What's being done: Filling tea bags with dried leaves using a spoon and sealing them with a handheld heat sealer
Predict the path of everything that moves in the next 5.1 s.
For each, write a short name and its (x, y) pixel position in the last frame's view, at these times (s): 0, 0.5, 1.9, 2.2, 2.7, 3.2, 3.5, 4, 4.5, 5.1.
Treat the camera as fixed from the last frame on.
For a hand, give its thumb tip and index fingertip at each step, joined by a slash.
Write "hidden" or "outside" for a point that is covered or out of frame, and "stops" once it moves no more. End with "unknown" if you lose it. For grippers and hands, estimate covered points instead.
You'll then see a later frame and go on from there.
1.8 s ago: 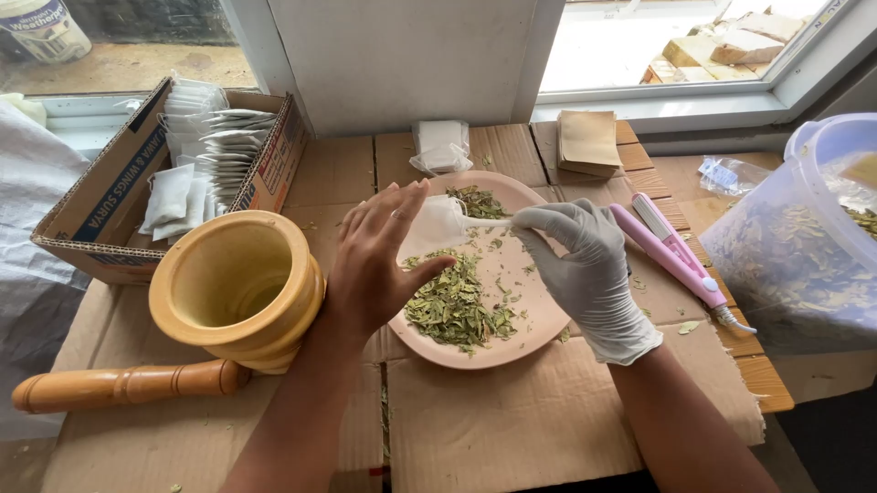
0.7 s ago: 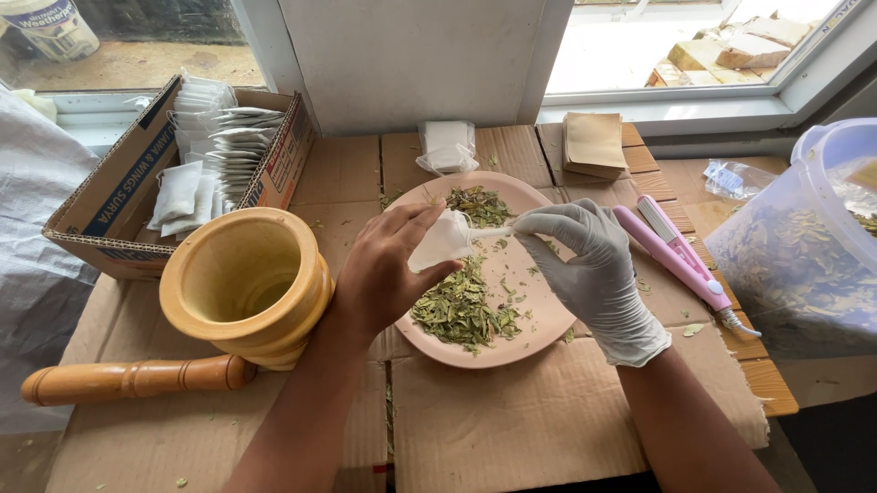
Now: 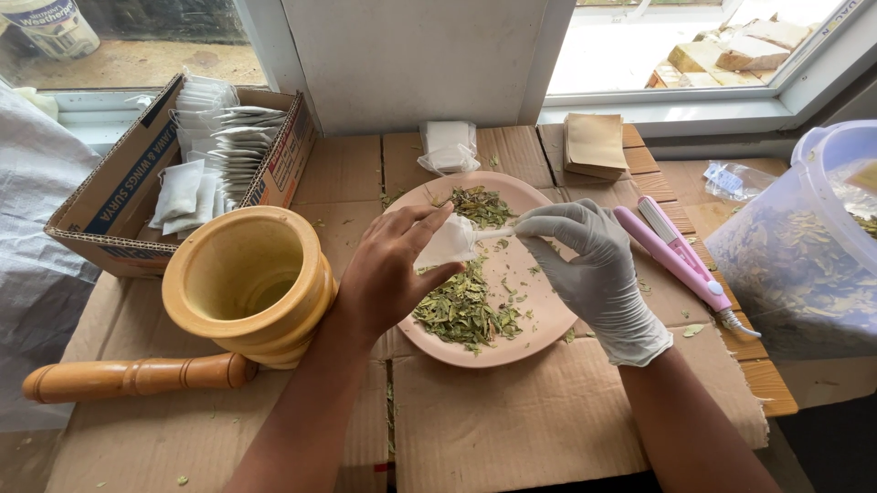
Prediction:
white empty tea bag: (447, 241) (444, 238) (439, 225) (440, 226) (443, 237) stops
white plastic spoon: (493, 233) (505, 224) (546, 221) (538, 212) stops
left hand: (458, 270)/(451, 208) (452, 266)/(445, 201) (458, 251)/(433, 192) (459, 252)/(435, 191) (455, 257)/(448, 194) (453, 258)/(448, 195) (453, 258)/(450, 195) (453, 261)/(452, 199) (454, 261)/(454, 200) (464, 249)/(442, 189)
right hand: (516, 234)/(515, 228) (530, 225)/(534, 220) (571, 209)/(580, 191) (592, 201)/(592, 190) (579, 211)/(580, 198) (574, 213)/(577, 199) (573, 214)/(577, 200) (569, 215)/(573, 199) (563, 221)/(568, 204) (584, 208)/(585, 195)

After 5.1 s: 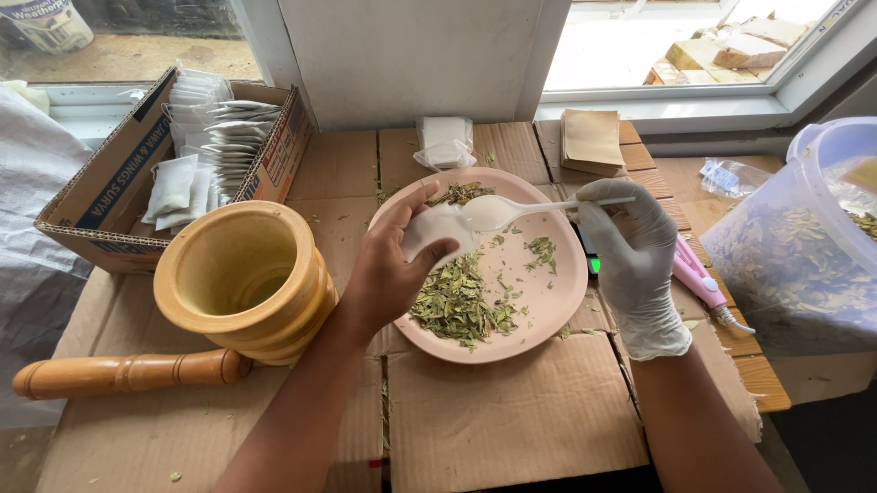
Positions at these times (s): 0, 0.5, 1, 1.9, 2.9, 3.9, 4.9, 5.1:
white empty tea bag: (438, 231) (439, 242) (440, 234) (441, 233) (442, 236) (448, 249) stops
white plastic spoon: (530, 208) (531, 209) (536, 209) (535, 213) (537, 215) (522, 224) (494, 241) (491, 239)
left hand: (459, 244)/(437, 185) (454, 235)/(446, 204) (453, 240)/(443, 207) (457, 239)/(447, 208) (458, 242)/(447, 215) (464, 250)/(451, 217) (463, 278)/(466, 213) (460, 275)/(463, 212)
right hand: (580, 203)/(580, 190) (584, 208)/(587, 192) (596, 208)/(596, 192) (592, 215)/(591, 197) (591, 217)/(590, 198) (567, 223)/(567, 202) (500, 250)/(500, 231) (504, 249)/(504, 227)

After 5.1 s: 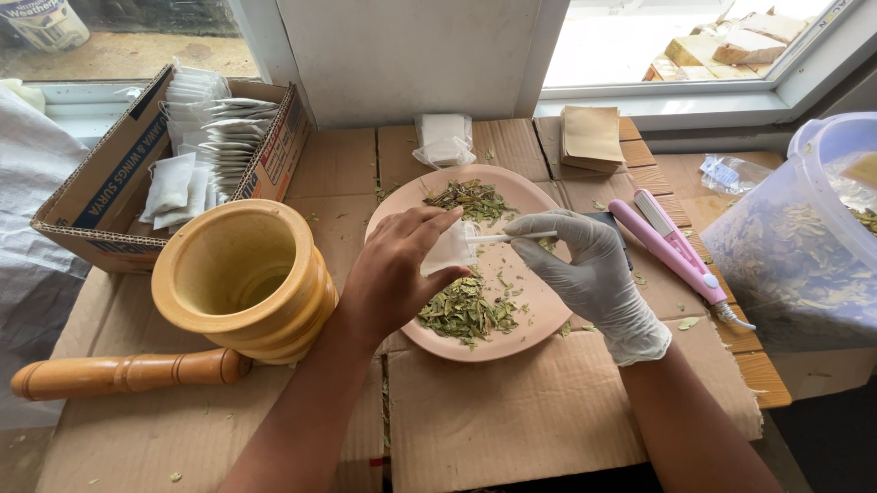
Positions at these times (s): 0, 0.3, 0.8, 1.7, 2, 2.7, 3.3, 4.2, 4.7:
white empty tea bag: (449, 246) (447, 244) (442, 241) (441, 240) (436, 237) (432, 236) (433, 244) (431, 234) (427, 237)
white plastic spoon: (492, 237) (493, 232) (496, 226) (539, 196) (550, 212) (553, 236) (515, 244) (518, 228) (533, 218)
left hand: (460, 273)/(463, 210) (456, 268)/(460, 205) (454, 262)/(451, 200) (450, 263)/(451, 204) (458, 260)/(447, 201) (464, 259)/(441, 200) (460, 268)/(441, 215) (462, 267)/(436, 198) (460, 258)/(435, 197)
right hand: (504, 247)/(505, 224) (511, 244)/(514, 223) (519, 236)/(523, 215) (596, 192)/(587, 176) (584, 194)/(574, 183) (578, 207)/(575, 190) (534, 219)/(536, 210) (546, 207)/(545, 200) (567, 197)/(565, 189)

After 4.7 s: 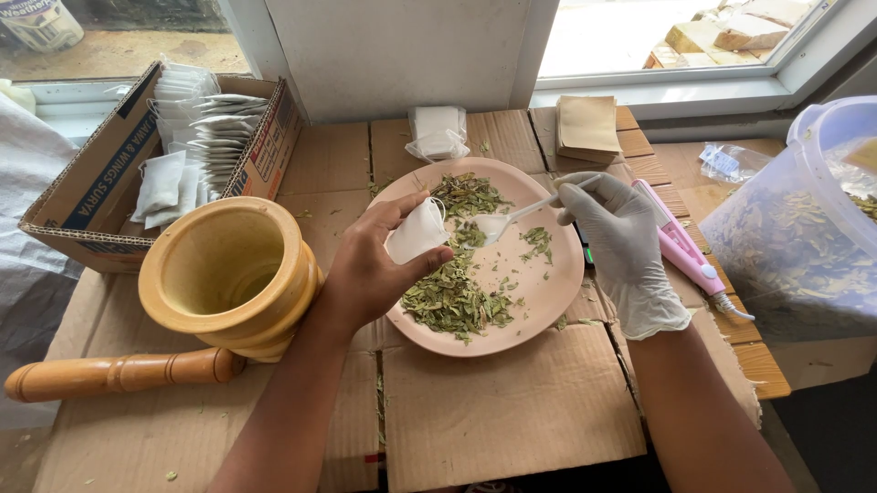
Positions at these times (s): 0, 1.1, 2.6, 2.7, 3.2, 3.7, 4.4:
white empty tea bag: (418, 231) (436, 245) (445, 236) (445, 234) (437, 234) (414, 223) (439, 250)
white plastic spoon: (526, 211) (515, 211) (500, 219) (503, 217) (509, 214) (490, 256) (519, 248)
left hand: (452, 253)/(426, 192) (449, 266)/(446, 202) (448, 262)/(444, 200) (451, 263)/(444, 198) (446, 261)/(439, 200) (447, 236)/(411, 188) (465, 275)/(449, 239)
right hand: (561, 188)/(559, 180) (552, 196)/(554, 181) (520, 216)/(524, 199) (525, 215)/(531, 199) (538, 208)/(540, 192) (510, 234)/(505, 222) (540, 215)/(535, 207)

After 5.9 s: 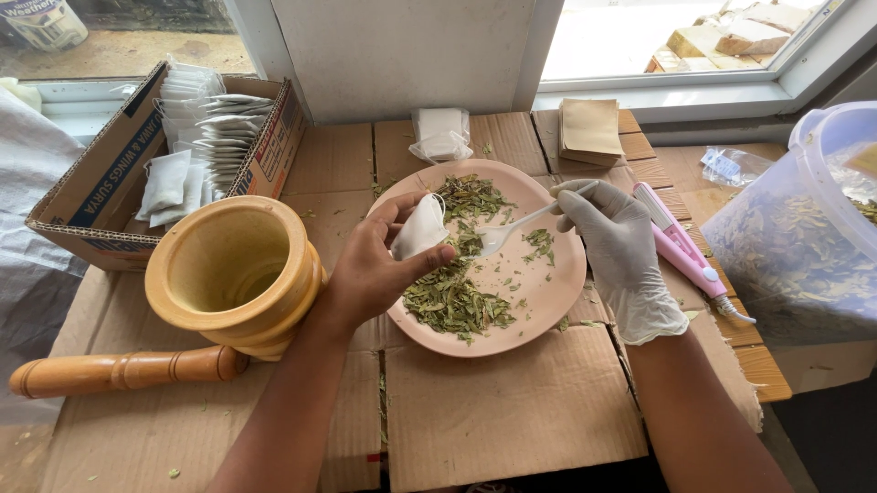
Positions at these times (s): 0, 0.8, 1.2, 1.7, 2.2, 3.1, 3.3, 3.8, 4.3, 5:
white empty tea bag: (421, 227) (427, 239) (432, 241) (435, 241) (443, 242) (450, 234) (453, 234) (455, 226) (463, 229) (463, 236)
white plastic spoon: (526, 219) (541, 206) (533, 207) (527, 212) (513, 217) (506, 219) (505, 221) (510, 222) stops
left hand: (454, 253)/(424, 200) (458, 263)/(435, 204) (460, 265)/(443, 205) (460, 267)/(443, 203) (465, 266)/(450, 201) (454, 263)/(447, 205) (454, 261)/(447, 207) (454, 254)/(451, 196) stops
right hand: (560, 196)/(555, 188) (587, 185)/(579, 178) (572, 193)/(569, 180) (564, 197)/(562, 182) (547, 210)/(546, 195) (532, 215)/(531, 203) (530, 219)/(528, 206) (532, 220)/(537, 209) (547, 219)/(551, 202) (542, 217)/(545, 185)

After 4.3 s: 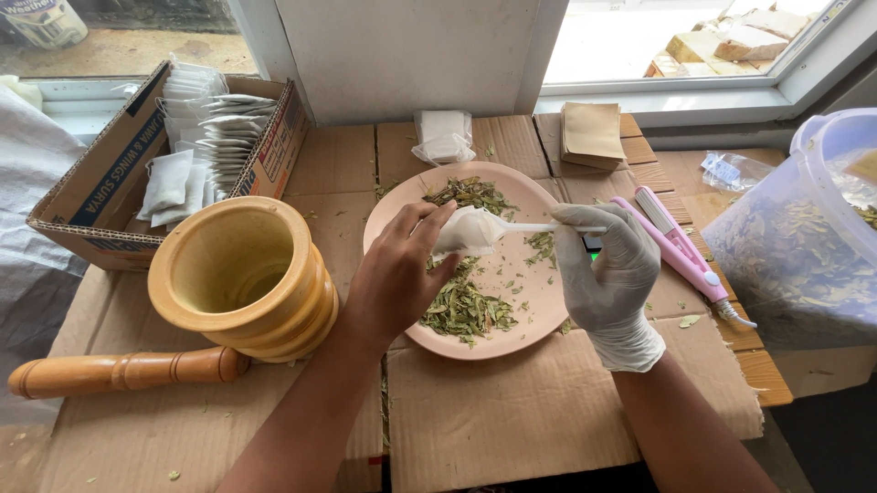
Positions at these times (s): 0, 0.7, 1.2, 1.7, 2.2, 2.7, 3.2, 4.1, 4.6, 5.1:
white empty tea bag: (466, 231) (466, 238) (467, 234) (468, 229) (465, 233) (467, 235) (449, 226) (442, 224) (452, 250) (461, 245)
white plastic spoon: (523, 226) (518, 225) (521, 222) (528, 220) (522, 223) (535, 223) (556, 199) (562, 250) (515, 251) (506, 247)
left hand: (454, 257)/(456, 203) (464, 263)/(460, 203) (467, 259)/(458, 202) (456, 251)/(452, 201) (456, 259)/(455, 201) (451, 254)/(453, 207) (447, 252)/(437, 197) (463, 261)/(434, 204) (463, 280)/(445, 237) (469, 279)/(453, 235)
right hand: (550, 223)/(555, 206) (545, 220)/(549, 189) (548, 218)/(555, 203) (561, 215)/(565, 200) (549, 222)/(557, 203) (571, 216)/(577, 194) (610, 187)/(608, 171) (574, 214)/(565, 206) (533, 222)/(531, 219) (527, 221)/(520, 216)

